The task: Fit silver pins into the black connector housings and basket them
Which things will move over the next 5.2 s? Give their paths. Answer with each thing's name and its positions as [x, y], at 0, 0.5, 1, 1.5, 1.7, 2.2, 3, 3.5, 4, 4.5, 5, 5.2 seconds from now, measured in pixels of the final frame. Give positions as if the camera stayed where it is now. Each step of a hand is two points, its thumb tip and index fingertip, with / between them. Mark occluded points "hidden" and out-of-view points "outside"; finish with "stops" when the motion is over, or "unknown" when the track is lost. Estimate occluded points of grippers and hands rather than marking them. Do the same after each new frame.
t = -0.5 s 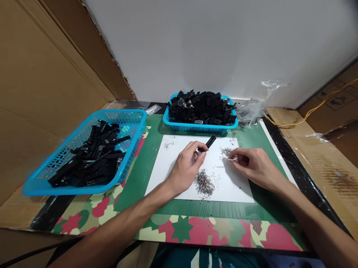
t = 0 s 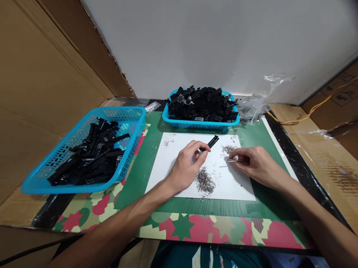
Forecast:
black connector housing: [210, 144] [211, 143] [212, 147] [212, 147] [212, 147] [213, 148] [213, 145] [214, 146] [214, 147] [221, 148] [219, 151] [218, 152]
thin silver metal pin: [233, 161] [231, 160] [235, 157] [231, 169] [229, 174] [228, 172] [230, 169] [220, 169] [219, 172] [241, 156] hidden hidden
left hand: [207, 151]/[210, 153] [207, 150]/[208, 148] [207, 151]/[208, 150] [207, 151]/[209, 150] [207, 151]/[209, 150] [208, 153]/[211, 151] [210, 152]/[210, 152] [210, 153]/[210, 152] [210, 154]/[211, 152] [218, 159]/[221, 162] [225, 165]/[217, 167] [223, 166]/[217, 168]
right hand: [235, 162]/[229, 162] [231, 160]/[228, 161] [232, 158]/[230, 161] [231, 170]/[227, 173] [229, 176]/[226, 182] [222, 174]/[224, 178] [224, 171]/[225, 176] [218, 170]/[215, 171] [220, 171]/[217, 174] [225, 163]/[226, 166] [223, 164]/[220, 167] [222, 164]/[219, 168]

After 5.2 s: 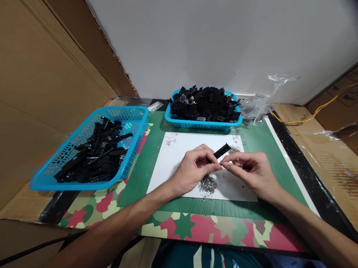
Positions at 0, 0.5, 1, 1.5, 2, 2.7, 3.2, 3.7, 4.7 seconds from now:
black connector housing: [220, 152] [222, 147] [220, 160] [222, 160] [221, 161] [221, 161] [218, 156] [220, 148] [218, 154]
left hand: [225, 166]/[219, 168] [218, 157]/[222, 164] [218, 165]/[218, 166] [219, 166]/[220, 169] [217, 164]/[219, 168] [219, 162]/[218, 165] [219, 158]/[216, 161] [218, 159]/[224, 161] [218, 162]/[221, 163]
right hand: [224, 164]/[221, 168] [232, 157]/[230, 159] [230, 158]/[231, 161] [229, 158]/[229, 163] [228, 160]/[227, 163] [237, 148]/[231, 150] [230, 156]/[227, 158] [226, 155]/[228, 160] [227, 157]/[228, 161]

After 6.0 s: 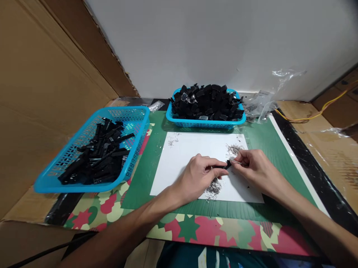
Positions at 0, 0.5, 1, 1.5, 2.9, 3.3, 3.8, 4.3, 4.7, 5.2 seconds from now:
black connector housing: [226, 165] [227, 167] [227, 167] [228, 165] [210, 129] [186, 78] hidden hidden hidden hidden
thin silver metal pin: hidden hidden hidden hidden hidden [232, 164] [234, 165] [234, 165] [233, 170] [227, 171]
left hand: [227, 171]/[230, 167] [229, 173]/[230, 168] [229, 173]/[230, 168] [227, 170]/[230, 166] [210, 143]/[209, 142] [188, 71]/[188, 73] [202, 78]/[201, 82] [173, 79]/[177, 83] [127, 118]/[128, 119] [119, 146]/[117, 149]
right hand: [234, 165]/[236, 170] [244, 150]/[236, 152] [234, 152]/[238, 156] [233, 153]/[240, 159] [241, 157]/[235, 164] [234, 168]/[231, 168] [234, 166]/[231, 167] [235, 167]/[231, 168] [234, 171]/[233, 170] [234, 175]/[235, 177]

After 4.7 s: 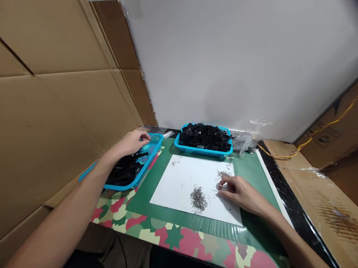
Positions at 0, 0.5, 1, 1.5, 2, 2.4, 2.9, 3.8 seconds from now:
black connector housing: hidden hidden hidden [189, 158] [206, 168] [207, 174] [195, 162] [192, 159]
thin silver metal pin: [220, 191] [215, 191] [217, 194] [234, 176] hidden hidden hidden [217, 186]
left hand: [150, 141]/[150, 142] [140, 159]/[138, 161] [146, 156]/[141, 157] [191, 157]/[190, 156] [207, 168]/[203, 170] [209, 172]/[213, 162] [194, 155]/[198, 162] [200, 158]/[197, 165]
right hand: [220, 191]/[220, 191] [220, 195]/[222, 197] [217, 192]/[221, 196] [220, 181]/[225, 185] [218, 179]/[219, 183] [217, 179]/[219, 184] [217, 181]/[220, 184] [215, 192]/[214, 194]

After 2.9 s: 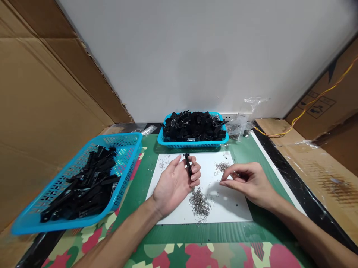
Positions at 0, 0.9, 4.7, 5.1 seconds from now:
black connector housing: [188, 165] [183, 162] [151, 83] [168, 75]
left hand: [186, 156]/[192, 164] [193, 158]/[191, 166] [159, 82]/[159, 86] [175, 69]/[172, 72]
right hand: [220, 183]/[223, 184] [217, 192]/[216, 194] unknown

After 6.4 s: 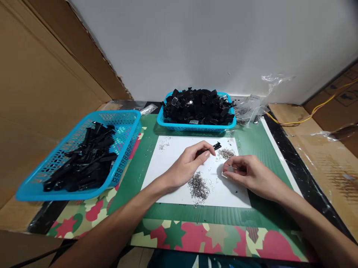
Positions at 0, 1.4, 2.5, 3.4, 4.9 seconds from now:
black connector housing: [210, 149] [215, 161] [224, 157] [226, 163] [231, 161]
thin silver metal pin: hidden [233, 183] [241, 188] [244, 191] [244, 186]
left hand: [213, 152]/[216, 155] [223, 166]/[221, 174] [221, 171]/[214, 162] [226, 178]/[217, 162] [226, 173]/[227, 162]
right hand: [224, 173]/[224, 177] [230, 171]/[224, 173] [230, 173]/[228, 178] [231, 178]/[228, 182] [233, 178]/[225, 174]

